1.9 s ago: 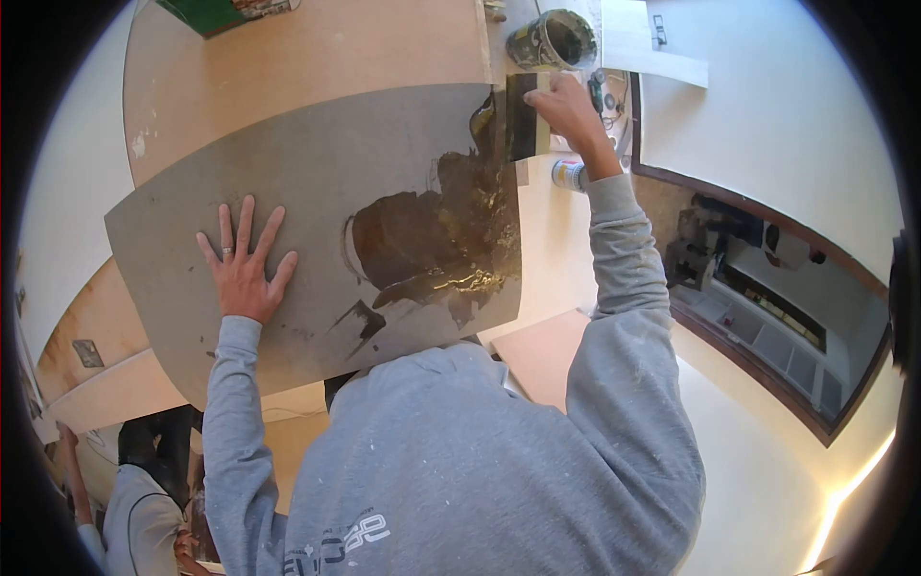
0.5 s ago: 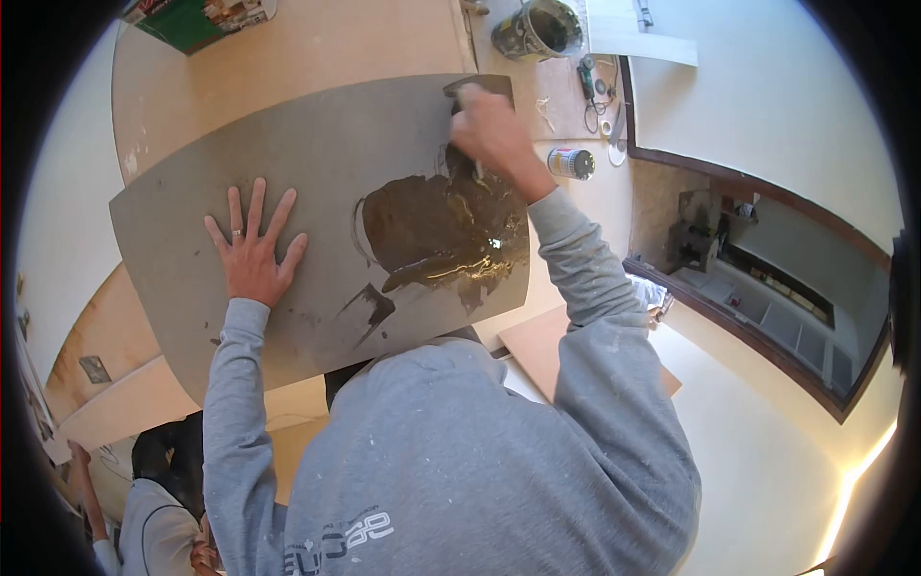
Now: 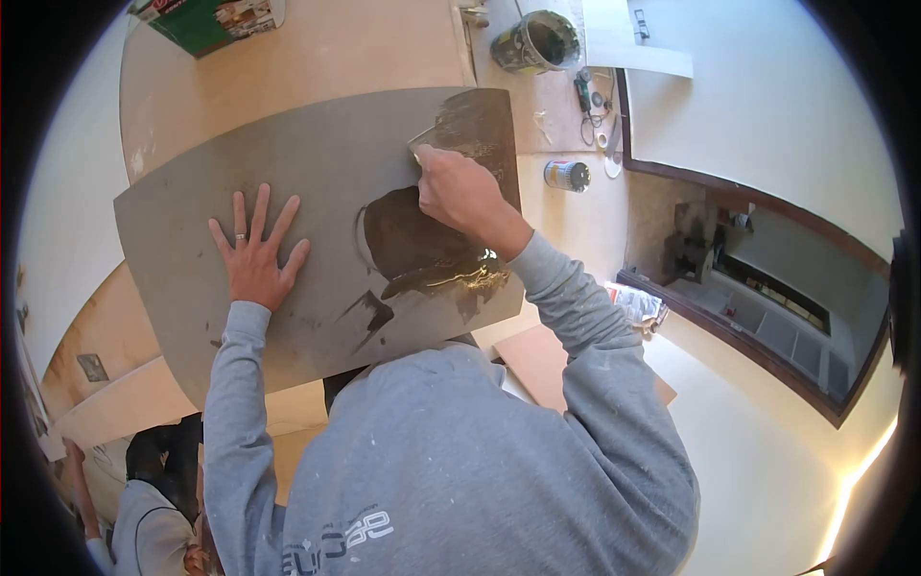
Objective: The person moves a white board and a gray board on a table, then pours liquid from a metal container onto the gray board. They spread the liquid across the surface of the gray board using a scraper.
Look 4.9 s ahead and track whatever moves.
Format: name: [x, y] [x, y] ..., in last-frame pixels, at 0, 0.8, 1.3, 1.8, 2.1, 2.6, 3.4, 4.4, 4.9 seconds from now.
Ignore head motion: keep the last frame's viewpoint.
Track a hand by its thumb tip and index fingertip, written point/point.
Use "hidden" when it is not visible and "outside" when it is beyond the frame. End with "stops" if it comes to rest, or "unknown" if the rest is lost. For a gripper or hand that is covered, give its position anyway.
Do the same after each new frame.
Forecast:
scraper with pale handle: [427, 147] [493, 276] [494, 298] [474, 260] [437, 173] [487, 173] [465, 108] [477, 119] [485, 147]
right hand: [440, 166]/[438, 159] [508, 294]/[488, 273] [499, 326]/[482, 308] [472, 292]/[455, 270] [457, 183]/[436, 167] [495, 145]/[508, 137] [472, 110]/[474, 102] [488, 126]/[474, 105] [480, 150]/[476, 140]

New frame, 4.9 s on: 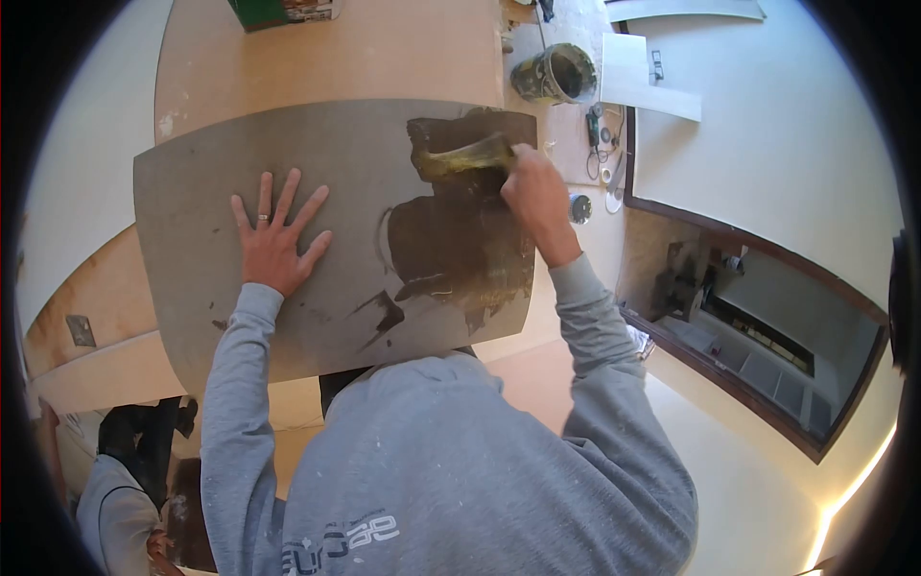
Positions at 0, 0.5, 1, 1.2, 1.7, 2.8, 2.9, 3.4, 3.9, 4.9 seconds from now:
scraper with pale handle: [514, 167] [528, 158] [514, 172] [484, 138] [518, 144] [486, 139] [486, 127] [506, 132] [535, 139] [522, 156]
right hand: [510, 170]/[506, 159] [535, 133]/[545, 141] [514, 142]/[522, 149] [490, 120]/[494, 126] [513, 123]/[517, 125] [503, 157]/[488, 140] [511, 151]/[497, 132] [527, 147]/[517, 132] [529, 120]/[532, 122] [513, 138]/[512, 130]

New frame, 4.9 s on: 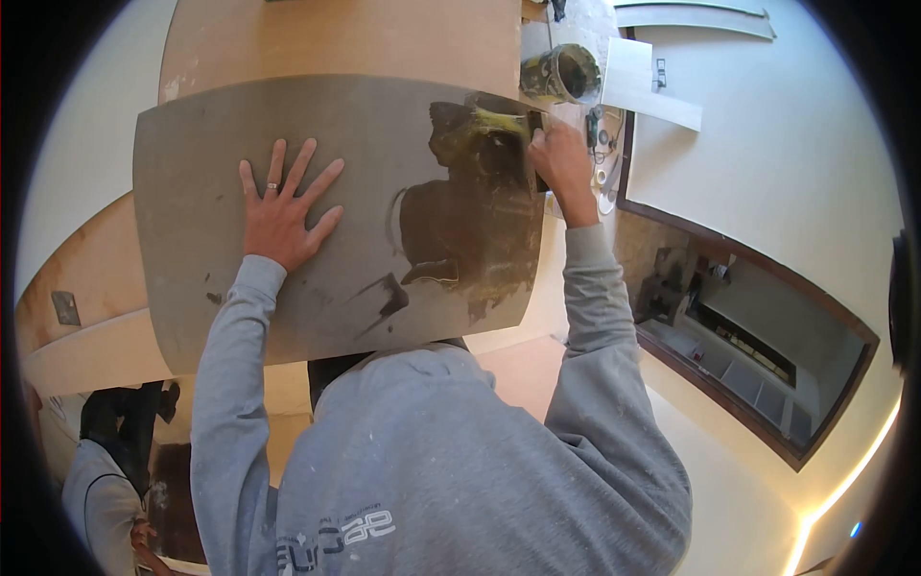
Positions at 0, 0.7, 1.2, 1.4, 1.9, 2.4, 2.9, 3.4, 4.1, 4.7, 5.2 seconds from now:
scraper with pale handle: [538, 150] [472, 161] [495, 143] [486, 178] [481, 161] [520, 169] [498, 124] [452, 123] [431, 112] [449, 150] [432, 128]
right hand: [531, 131]/[530, 124] [469, 141]/[478, 144] [497, 134]/[494, 118] [481, 175]/[481, 163] [489, 139]/[492, 142] [528, 156]/[535, 150] [497, 102]/[500, 113] [458, 106]/[466, 101] [427, 91]/[437, 89] [442, 123]/[459, 127] [425, 94]/[434, 96]

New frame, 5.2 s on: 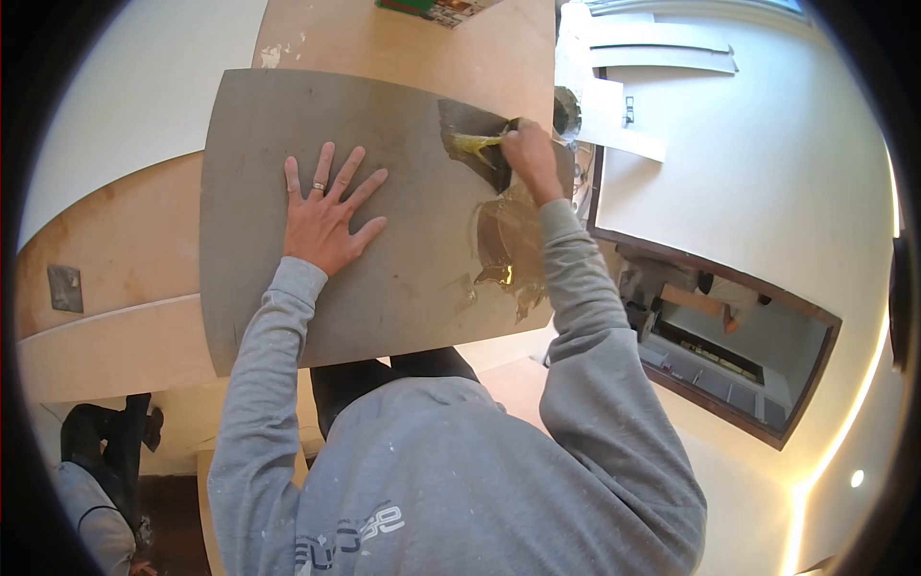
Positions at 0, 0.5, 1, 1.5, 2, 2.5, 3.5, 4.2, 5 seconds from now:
scraper with pale handle: [508, 156] [489, 117] [559, 193] [481, 140] [498, 151] [436, 121] [454, 166] [414, 162] [491, 168]
right hand: [510, 128]/[509, 130] [491, 112]/[489, 102] [561, 179]/[560, 172] [486, 121]/[493, 125] [493, 124]/[501, 132] [440, 109]/[448, 108] [462, 142]/[470, 145] [400, 169]/[391, 145] [500, 188]/[500, 162]

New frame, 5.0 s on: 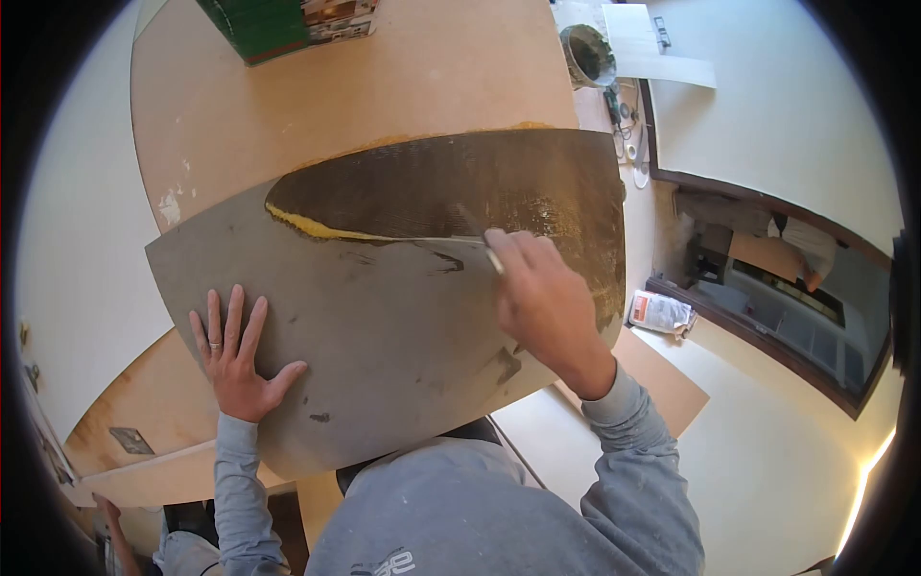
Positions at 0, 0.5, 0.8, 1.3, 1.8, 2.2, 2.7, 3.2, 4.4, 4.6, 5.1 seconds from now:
scraper with pale handle: [486, 248] [404, 207] [512, 244] [281, 244] [387, 209] [411, 231] [259, 244] [483, 241] [256, 270] [332, 253] [317, 257]
left hand: [299, 361]/[258, 299] [299, 362]/[259, 301] [295, 364]/[250, 301] [281, 372]/[238, 314] [279, 373]/[236, 317] [267, 372]/[232, 327] [268, 370]/[234, 332] [263, 379]/[236, 336] [261, 379]/[222, 332] [248, 379]/[206, 335] [141, 349]/[125, 327]
right hand: [506, 273]/[496, 237] [443, 225]/[429, 207] [508, 221]/[508, 216] [271, 241]/[283, 227] [370, 191]/[388, 173] [399, 200]/[418, 188] [248, 234]/[256, 219] [480, 253]/[477, 219] [243, 259]/[264, 243] [312, 233]/[330, 219] [303, 243]/[315, 235]

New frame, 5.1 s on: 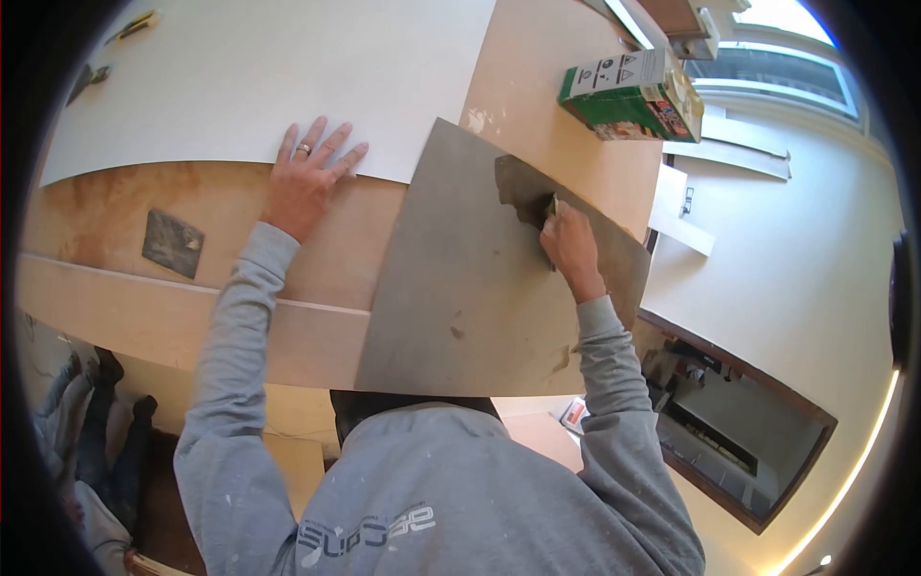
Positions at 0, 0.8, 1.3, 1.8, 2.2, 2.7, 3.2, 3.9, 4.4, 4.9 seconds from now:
gray board: [492, 274] [512, 282] [535, 289] [540, 292] stops
scraper with pale handle: [551, 228] [501, 185] [561, 216] [530, 207] [561, 249] [591, 253] [550, 226] [499, 184] [557, 267] [535, 235]
left hand: [344, 169]/[361, 139] [416, 253]/[397, 199] [469, 274]/[466, 236] [477, 282]/[472, 241] [478, 302]/[475, 243] stops
right hand: [554, 216]/[555, 217] [506, 177]/[507, 181] [567, 201]/[573, 204] [535, 196]/[539, 193] [577, 268]/[575, 256] [602, 237]/[605, 244] [559, 207]/[567, 213] [500, 190]/[505, 189] [565, 276]/[564, 265] [543, 218]/[547, 225]

